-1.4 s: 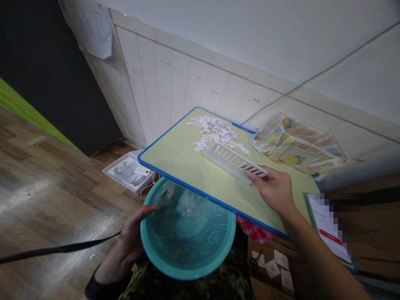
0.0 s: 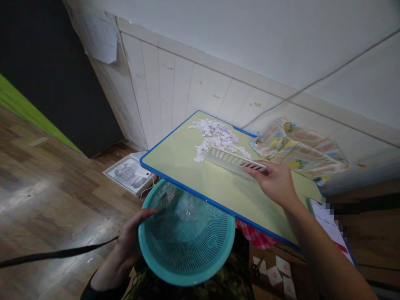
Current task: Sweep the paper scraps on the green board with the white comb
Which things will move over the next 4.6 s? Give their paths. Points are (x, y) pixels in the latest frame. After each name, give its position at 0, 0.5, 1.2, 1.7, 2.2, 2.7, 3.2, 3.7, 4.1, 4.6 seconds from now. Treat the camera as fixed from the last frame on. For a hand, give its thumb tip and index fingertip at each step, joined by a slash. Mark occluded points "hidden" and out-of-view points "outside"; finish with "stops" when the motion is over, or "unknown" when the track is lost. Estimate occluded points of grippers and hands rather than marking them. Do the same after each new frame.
white slotted plastic comb: (234, 161) (238, 167) (234, 164) (234, 158) (233, 160) (235, 151) (234, 153) (243, 154) (235, 174) (236, 186)
right hand: (247, 167)/(244, 165) (251, 173)/(248, 170) (248, 172)/(244, 169) (249, 163)/(243, 162) (247, 164)/(243, 165) (246, 155)/(244, 158) (248, 156)/(245, 158) (255, 159)/(252, 157) (249, 179)/(245, 177) (250, 195)/(242, 192)

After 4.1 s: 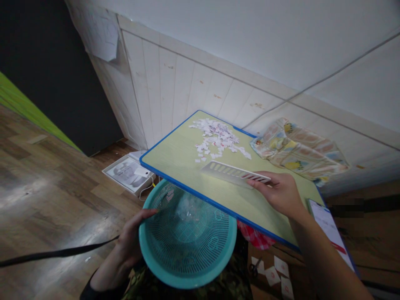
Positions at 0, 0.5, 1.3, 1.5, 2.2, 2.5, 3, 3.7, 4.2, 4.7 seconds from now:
white slotted plastic comb: (236, 174) (237, 186) (227, 160) (226, 164) (226, 154) (220, 156) (230, 145) (231, 143) (231, 155) (233, 157)
pile of white paper scraps: (217, 137) (217, 137) (217, 137) (219, 136) (218, 133) (218, 133) (216, 131) (213, 129) stops
right hand: (250, 179)/(245, 177) (250, 195)/(242, 192) (240, 171)/(234, 167) (240, 173)/(233, 169) (239, 160)/(234, 157) (233, 162)/(228, 159) (240, 153)/(237, 150) (243, 150)/(241, 150) (243, 162)/(241, 162) (247, 163)/(245, 162)

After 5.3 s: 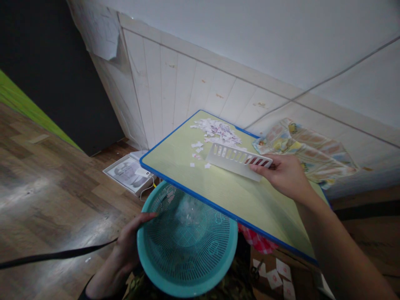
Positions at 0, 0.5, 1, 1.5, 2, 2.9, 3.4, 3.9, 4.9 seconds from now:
white slotted plastic comb: (239, 161) (244, 162) (231, 160) (232, 155) (234, 151) (236, 170) (238, 181) (238, 189) (228, 188)
right hand: (252, 165)/(250, 166) (256, 169)/(254, 171) (246, 167)/(243, 167) (245, 161)/(243, 163) (248, 156)/(246, 159) (251, 178)/(245, 177) (254, 188)/(248, 186) (251, 197)/(243, 196) (246, 195)/(236, 193)

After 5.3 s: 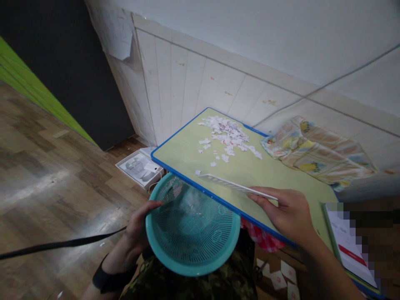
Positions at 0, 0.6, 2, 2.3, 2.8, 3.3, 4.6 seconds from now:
white slotted plastic comb: (238, 186) (241, 185) (254, 166) (240, 163) (243, 152) (234, 153) (237, 154)
right hand: (254, 194)/(244, 193) (257, 192)/(250, 191) (267, 180)/(263, 175) (256, 174)/(248, 170) (259, 163)/(253, 160) (248, 161)/(243, 158) (252, 159)/(246, 161)

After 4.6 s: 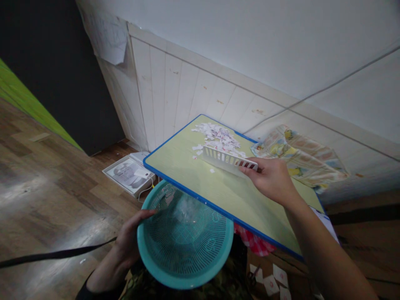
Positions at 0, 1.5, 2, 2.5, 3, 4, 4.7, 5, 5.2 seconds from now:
white slotted plastic comb: (229, 161) (230, 169) (249, 186) (249, 183) (256, 175) (232, 185) (225, 186) (224, 167) (223, 171)
right hand: (242, 165)/(238, 168) (246, 175)/(242, 173) (266, 195)/(259, 192) (265, 193)/(257, 190) (269, 184)/(266, 181) (246, 194)/(239, 190) (239, 193)/(233, 191) (237, 177)/(232, 172) (236, 180)/(230, 176)

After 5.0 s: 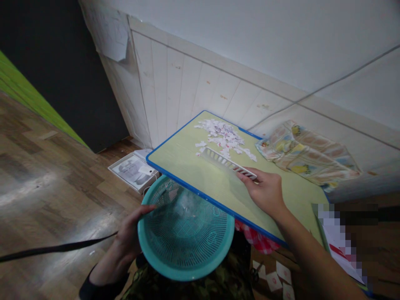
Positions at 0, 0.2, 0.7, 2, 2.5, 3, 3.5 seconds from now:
white slotted plastic comb: (228, 164) (227, 168) (224, 188) (245, 155) (255, 157) (241, 159) (248, 158)
right hand: (241, 174)/(236, 169) (240, 177)/(234, 173) (239, 193)/(230, 191) (259, 164)/(254, 161) (270, 164)/(264, 162) (258, 165)/(252, 165) (260, 167)/(256, 167)

